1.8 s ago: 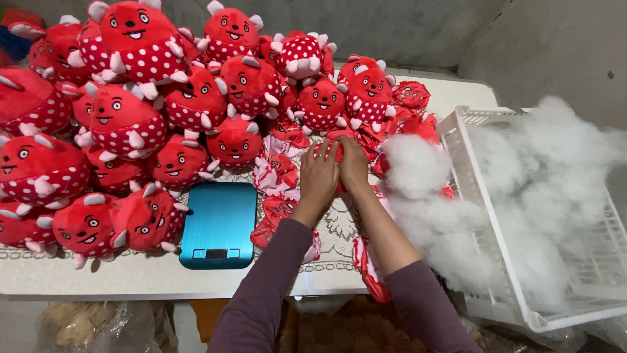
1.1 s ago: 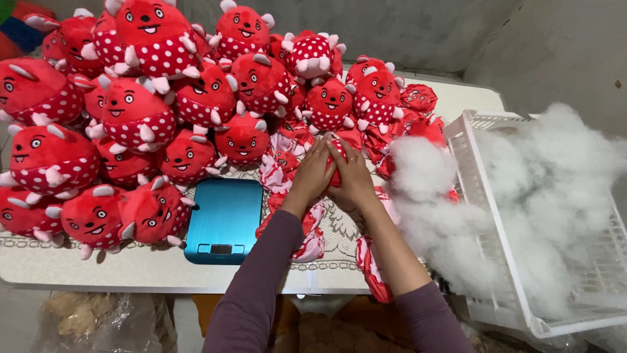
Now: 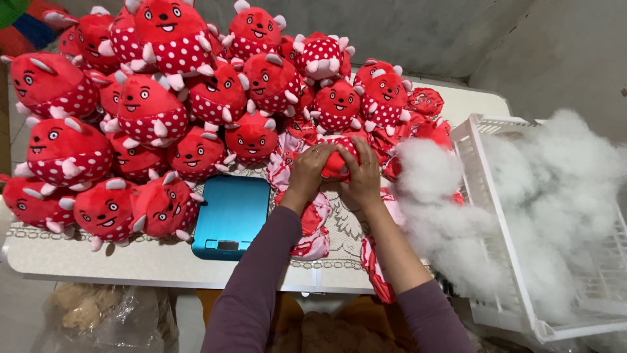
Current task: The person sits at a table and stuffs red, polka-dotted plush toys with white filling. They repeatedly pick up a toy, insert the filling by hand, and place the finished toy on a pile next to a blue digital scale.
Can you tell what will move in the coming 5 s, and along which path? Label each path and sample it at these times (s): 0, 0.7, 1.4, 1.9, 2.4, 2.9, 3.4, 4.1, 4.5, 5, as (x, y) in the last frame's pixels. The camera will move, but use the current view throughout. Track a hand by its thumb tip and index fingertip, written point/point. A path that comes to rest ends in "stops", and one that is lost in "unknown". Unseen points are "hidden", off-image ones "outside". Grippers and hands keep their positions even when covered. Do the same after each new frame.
red polka-dot plush toy: (336, 159) (341, 156) (334, 148) (335, 145) (336, 147) (338, 147) (338, 147) (335, 145) (333, 148) (336, 151)
left hand: (325, 158)/(336, 147) (322, 169)/(334, 137) (328, 178)/(330, 135) (325, 172)/(331, 139) (330, 169)/(335, 145) (330, 172)/(338, 148) (332, 172)/(336, 153) (326, 169)/(333, 142) (309, 154)/(303, 128) (331, 149)/(301, 137)
right hand: (342, 172)/(338, 145) (341, 174)/(352, 143) (339, 165)/(336, 139) (339, 167)/(335, 148) (346, 162)/(342, 150) (353, 167)/(344, 151) (346, 174)/(340, 147) (345, 171)/(348, 139) (358, 156)/(373, 134) (344, 159)/(363, 137)

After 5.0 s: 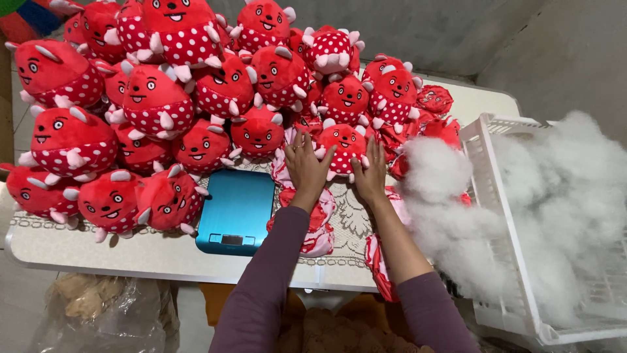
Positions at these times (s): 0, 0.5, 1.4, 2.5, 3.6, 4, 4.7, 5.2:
red polka-dot plush toy: (342, 149) (341, 148) (243, 143) (169, 142) (173, 147) (186, 149) (224, 162) (232, 188)
left hand: (338, 147)/(307, 134) (337, 147)/(313, 118) (237, 153)/(227, 129) (148, 160)/(137, 128) (158, 161)/(148, 132) (161, 158)/(156, 130) (231, 161)/(215, 129) (242, 164)/(237, 152)
right hand: (351, 158)/(370, 135) (363, 157)/(369, 134) (281, 132)/(266, 113) (215, 242)/(212, 202) (209, 146)/(227, 98) (198, 176)/(212, 115) (241, 139)/(235, 118) (249, 158)/(242, 142)

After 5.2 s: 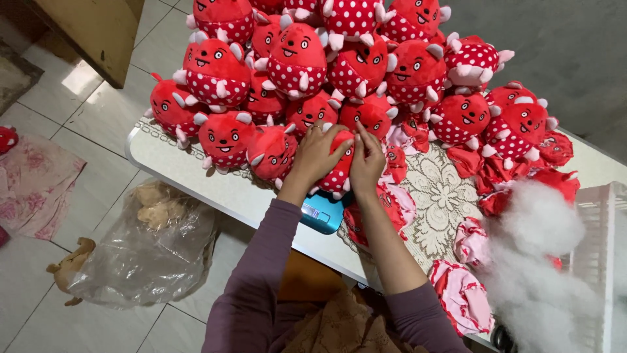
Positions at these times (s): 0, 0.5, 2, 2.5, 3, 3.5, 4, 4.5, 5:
red polka-dot plush toy: (335, 161) (333, 167) (332, 170) (331, 169) (345, 163) (454, 176) (478, 193) (463, 181) (454, 178)
left hand: (350, 142)/(346, 129) (342, 133)/(342, 127) (335, 122)/(341, 116) (338, 134)/(339, 122) (351, 129)/(338, 134) (446, 192)/(455, 148) (454, 212)/(485, 168) (448, 192)/(467, 170) (439, 185)/(462, 162)
right hand: (357, 138)/(358, 121) (346, 138)/(344, 123) (365, 121)/(354, 121) (351, 140)/(356, 127) (369, 141)/(360, 132) (485, 181)/(475, 170) (457, 196)/(482, 186) (445, 200)/(472, 172) (449, 185)/(457, 177)

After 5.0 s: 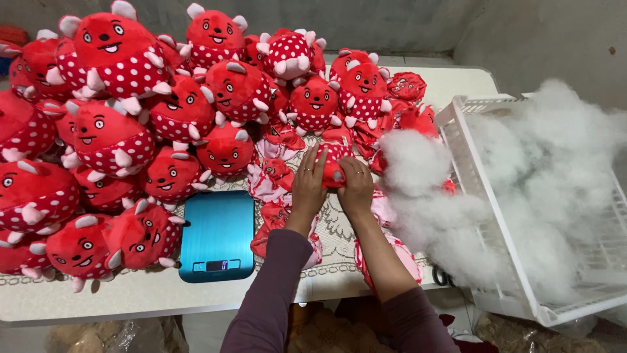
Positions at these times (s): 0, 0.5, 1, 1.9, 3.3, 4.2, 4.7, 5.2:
left hand: (326, 176)/(327, 149) (325, 175)/(332, 154) (323, 172)/(328, 149) (328, 173)/(332, 148) (348, 161)/(348, 148) (330, 168)/(325, 139) (333, 162)/(315, 136) (334, 165)/(317, 142)
right hand: (335, 170)/(337, 160) (343, 172)/(338, 155) (343, 172)/(337, 157) (381, 156)/(397, 120) (398, 176)/(412, 143) (338, 180)/(332, 163) (334, 180)/(332, 169) (337, 173)/(341, 171)

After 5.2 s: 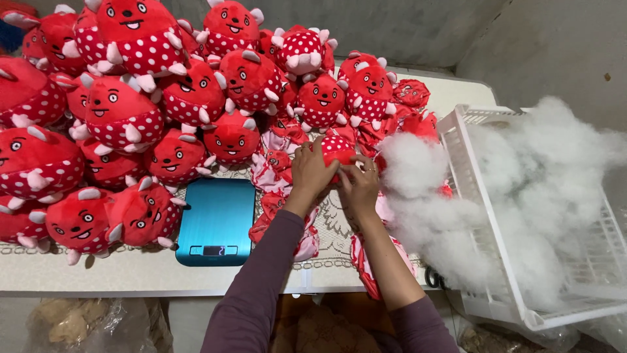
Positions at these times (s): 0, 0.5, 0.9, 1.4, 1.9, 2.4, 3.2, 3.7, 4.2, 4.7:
left hand: (337, 161)/(322, 138) (335, 160)/(326, 140) (338, 168)/(327, 138) (331, 172)/(338, 140) (350, 176)/(342, 174) (333, 163)/(332, 133) (331, 166)/(332, 141) (323, 147)/(326, 145) (328, 158)/(331, 140) (326, 150)/(327, 143)
right hand: (339, 170)/(343, 167) (342, 149)/(339, 147) (342, 175)/(339, 146) (340, 166)/(337, 141) (333, 150)/(327, 144) (335, 176)/(332, 165) (336, 149)/(331, 136) (335, 163)/(336, 138) (340, 152)/(340, 151) (338, 160)/(337, 148)

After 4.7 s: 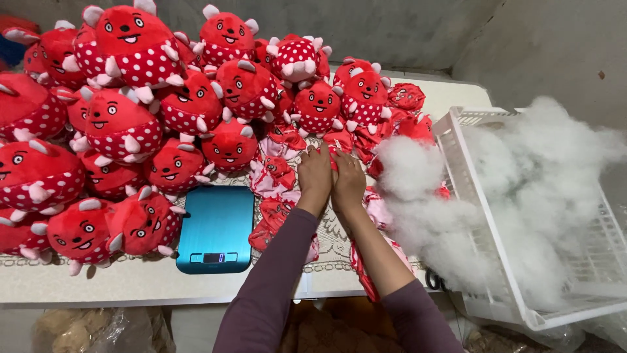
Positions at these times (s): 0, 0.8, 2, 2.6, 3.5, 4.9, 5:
red polka-dot plush toy: (332, 161) (331, 161) (331, 154) (331, 158) (318, 156) (325, 161) (325, 163)
left hand: (323, 158)/(323, 151) (318, 153)/(321, 152) (319, 167)/(310, 140) (320, 157)/(328, 138) (316, 173)/(315, 137) (312, 154)/(315, 144) (312, 155)/(314, 146)
right hand: (335, 167)/(334, 155) (330, 173)/(336, 147) (325, 160)/(344, 136) (326, 172)/(341, 142) (321, 166)/(321, 137) (321, 178)/(337, 150) (320, 178)/(339, 153)

